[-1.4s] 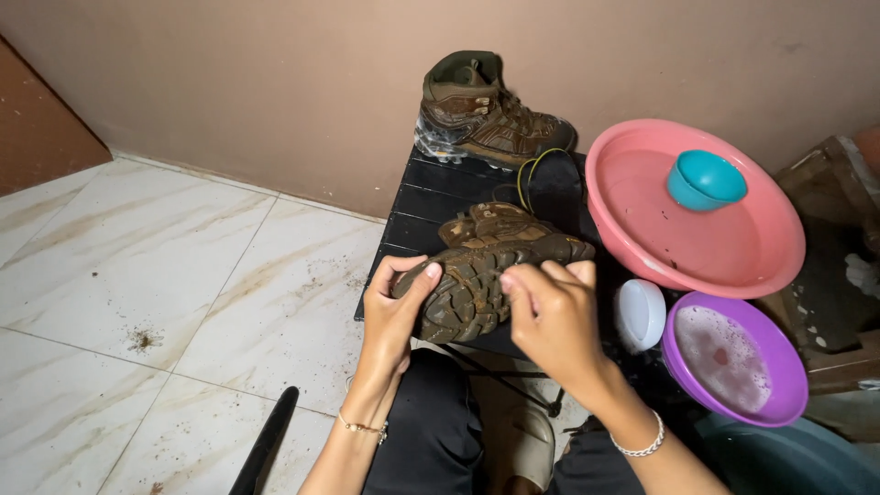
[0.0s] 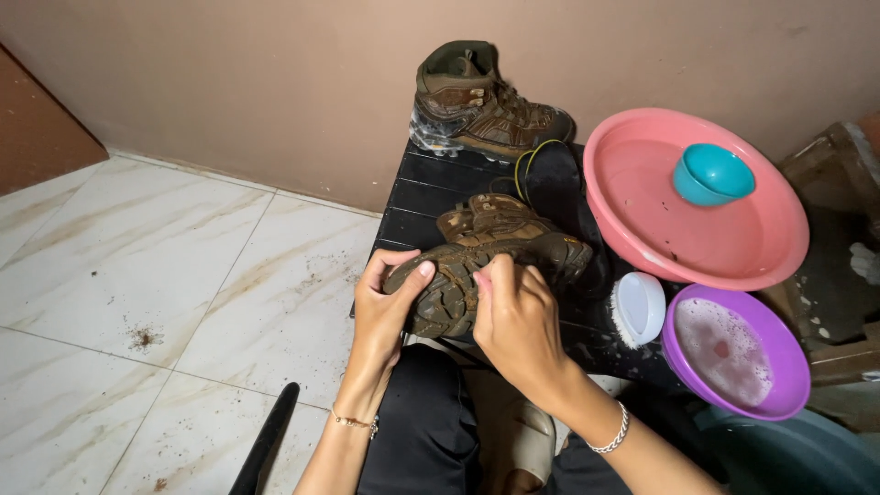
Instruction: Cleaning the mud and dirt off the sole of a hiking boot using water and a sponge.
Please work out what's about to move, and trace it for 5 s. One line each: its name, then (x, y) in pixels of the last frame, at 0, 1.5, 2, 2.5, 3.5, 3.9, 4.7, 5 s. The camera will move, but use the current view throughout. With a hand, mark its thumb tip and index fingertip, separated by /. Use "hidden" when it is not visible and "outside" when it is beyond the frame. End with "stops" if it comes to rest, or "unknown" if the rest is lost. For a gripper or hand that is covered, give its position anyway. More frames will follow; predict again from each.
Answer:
thin metal pick: hidden (481, 273) (487, 265) (495, 261) (513, 251) hidden hidden hidden
right hand: (475, 273)/(482, 284) (486, 279)/(496, 280) (496, 272)/(503, 272) (496, 268)/(506, 272) (515, 255)/(526, 257) (531, 252)/(541, 255) (513, 256)/(516, 261) (526, 256)/(529, 260)

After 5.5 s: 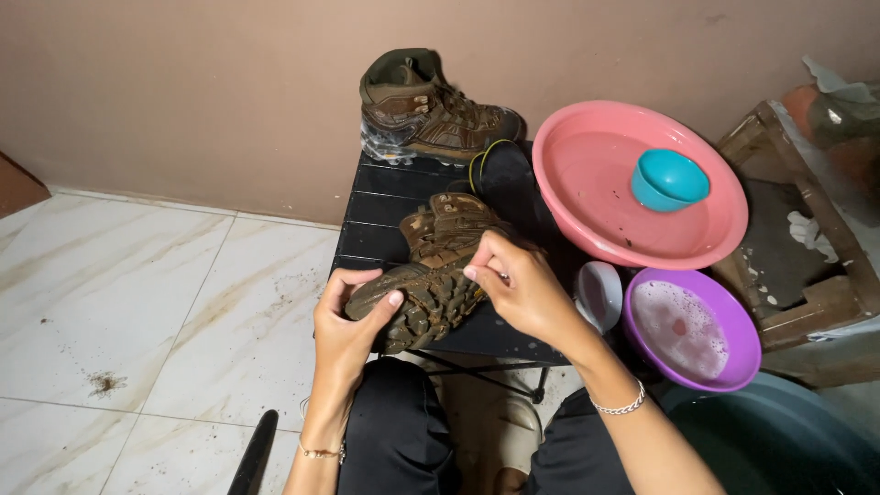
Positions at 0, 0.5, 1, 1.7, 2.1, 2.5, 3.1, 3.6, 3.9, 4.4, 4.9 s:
brown hiking boot: (440, 271) (436, 271) (432, 271) (431, 260) (426, 246) (425, 247) (422, 246) (438, 240) (431, 238) (409, 246) (405, 252)
small teal plastic bowl: (670, 180) (670, 180) (670, 180) (670, 180) (670, 180) (697, 183) (630, 197) (605, 181) (512, 211) (458, 238) (443, 246)
thin metal pick: (488, 272) (479, 273) (469, 273) (515, 296) (534, 305) (549, 312) stops
left hand: (403, 293)/(379, 273) (416, 301)/(387, 273) (431, 318)/(391, 277) (372, 264)/(347, 246) (382, 281)/(354, 262) (380, 312)/(358, 276) (380, 307)/(356, 277) (402, 306)/(378, 260) (416, 305)/(399, 252) (409, 316)/(384, 254) (409, 318)/(378, 260)
right hand: (470, 271)/(476, 270) (468, 265)/(470, 272) (474, 283)/(466, 275) (560, 280)/(561, 284) (540, 310)/(550, 286) (643, 215)/(665, 199) (643, 215)/(636, 207) (592, 218)/(607, 203) (515, 252)/(534, 230) (483, 281)/(498, 265) (475, 288)/(476, 265)

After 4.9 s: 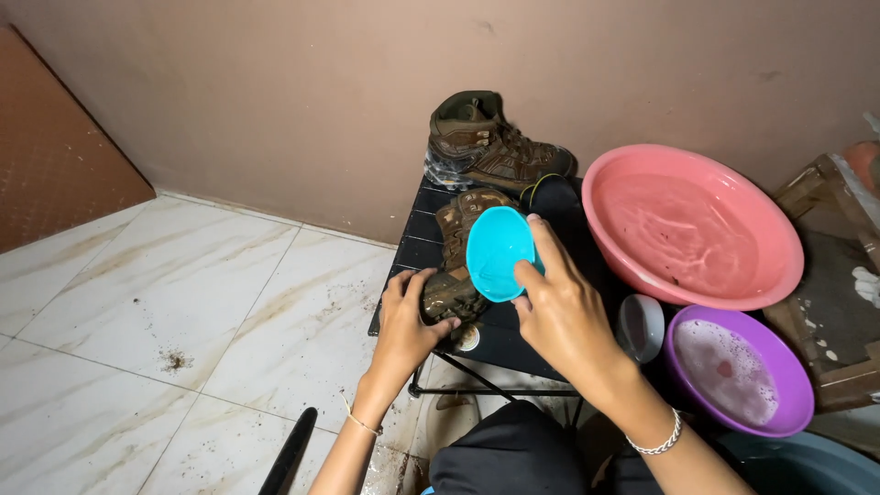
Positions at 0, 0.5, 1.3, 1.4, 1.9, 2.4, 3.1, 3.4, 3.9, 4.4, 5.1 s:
brown hiking boot: (459, 264) (473, 262) (505, 276) (505, 274) (482, 274) (490, 254) (494, 247) (486, 244) (498, 261) (485, 270) (500, 266)
small teal plastic bowl: (500, 253) (589, 219) (678, 230) (657, 223) (582, 217) (636, 222) (648, 213) stops
white scrub brush: (639, 327) (639, 327) (639, 327) (639, 327) (639, 327) (639, 327) (635, 324) (627, 304) (519, 292) (549, 248) (466, 312)
left hand: (457, 323)/(434, 269) (451, 290)/(429, 261) (449, 289)/(446, 278) (450, 284)/(446, 273) (449, 271)/(440, 268) (435, 254)/(434, 259) (416, 248)/(430, 272) (407, 259)/(428, 285) (428, 277)/(446, 310) (425, 278)/(442, 317) (433, 278)/(444, 310)
right hand: (522, 300)/(525, 278) (592, 274)/(607, 250) (670, 266)/(695, 259) (648, 259)/(676, 252) (570, 263)/(592, 245) (619, 259)/(647, 248) (634, 323)/(661, 323) (629, 312)/(651, 300) (494, 297)/(530, 298) (527, 246)/(560, 257) (441, 323)/(474, 318)

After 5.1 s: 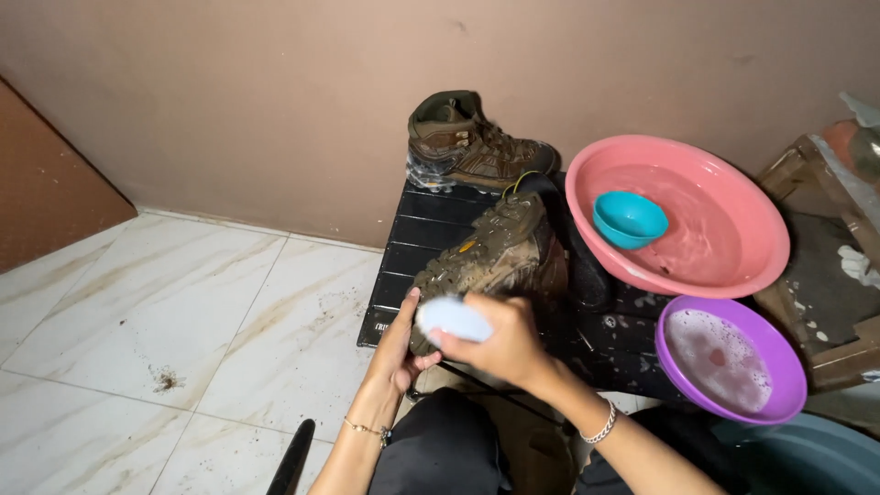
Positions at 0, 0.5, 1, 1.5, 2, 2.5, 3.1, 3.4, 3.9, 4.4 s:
brown hiking boot: (488, 268) (472, 273) (487, 265) (483, 275) (488, 272) (483, 279) (501, 290) (498, 279) (498, 292) (491, 294)
white scrub brush: (454, 320) (503, 272) (491, 298) (562, 248) (599, 252) (585, 268) (588, 281) (622, 279) (534, 306) (552, 293)
left hand: (421, 285)/(434, 316) (421, 292)/(430, 314) (427, 289)/(424, 296) (424, 295)/(435, 297) (415, 286)/(429, 288) (416, 285)/(406, 263) (435, 294)/(437, 273) (424, 286)/(424, 255) (453, 307)/(452, 275) (442, 308)/(442, 277)
right hand: (430, 332)/(463, 325) (482, 276)/(513, 275) (474, 303)/(504, 311) (545, 246)/(576, 265) (598, 236)/(626, 271) (562, 268)/(598, 283) (565, 281)/(594, 289) (603, 268)/(633, 293) (511, 310)/(533, 307) (532, 294)/(557, 290)

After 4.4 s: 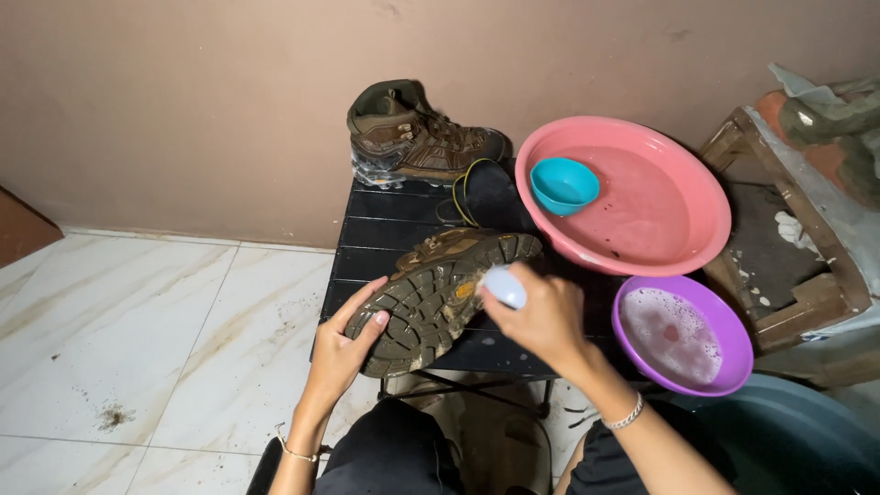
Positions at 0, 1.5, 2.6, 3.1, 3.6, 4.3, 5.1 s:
white scrub brush: (502, 287) (465, 311) (556, 307) (583, 319) stops
thin metal pick: (544, 329) (544, 329) (544, 329) (515, 312) (487, 296) (467, 296) (471, 290)
left hand: (389, 314)/(388, 281) (398, 315)/(401, 278) (377, 304)/(377, 274) (367, 304)/(368, 279) (377, 312)/(376, 284) (385, 319)/(383, 288) (389, 322)/(387, 292)
right hand: (483, 290)/(507, 284) (448, 312)/(462, 309) (541, 315)/(561, 310) (541, 327)/(542, 324) (495, 306)/(493, 302) (480, 303)/(479, 305) (485, 299)/(481, 298)

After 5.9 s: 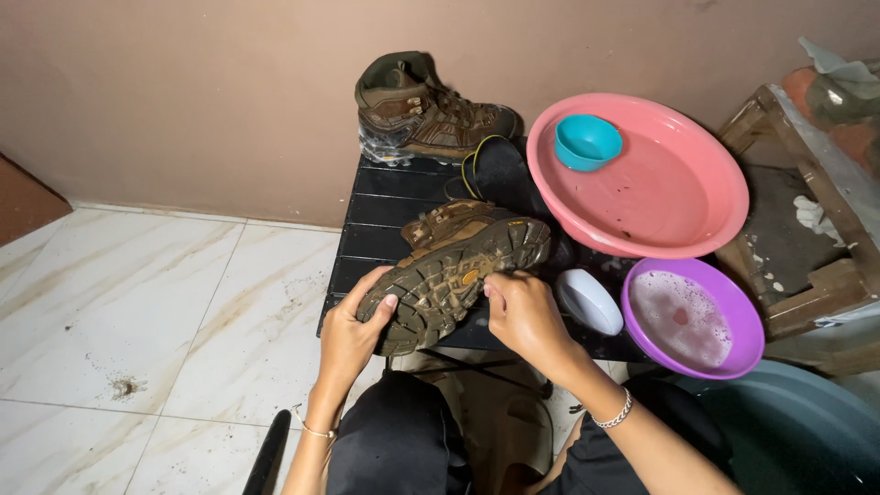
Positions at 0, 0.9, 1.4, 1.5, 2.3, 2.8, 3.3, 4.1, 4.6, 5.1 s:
thin metal pick: (481, 281) (470, 285) (495, 268) (487, 269) (473, 275) (466, 278) (468, 279) (479, 272) (480, 282) (469, 286)
right hand: (491, 292)/(488, 296) (478, 296)/(477, 296) (501, 280)/(496, 283) (497, 277)/(491, 280) (484, 281)/(482, 284) (476, 283)/(476, 285) (476, 281)/(477, 284) (486, 278)/(489, 280) (488, 293)/(494, 301) (476, 293)/(470, 299)

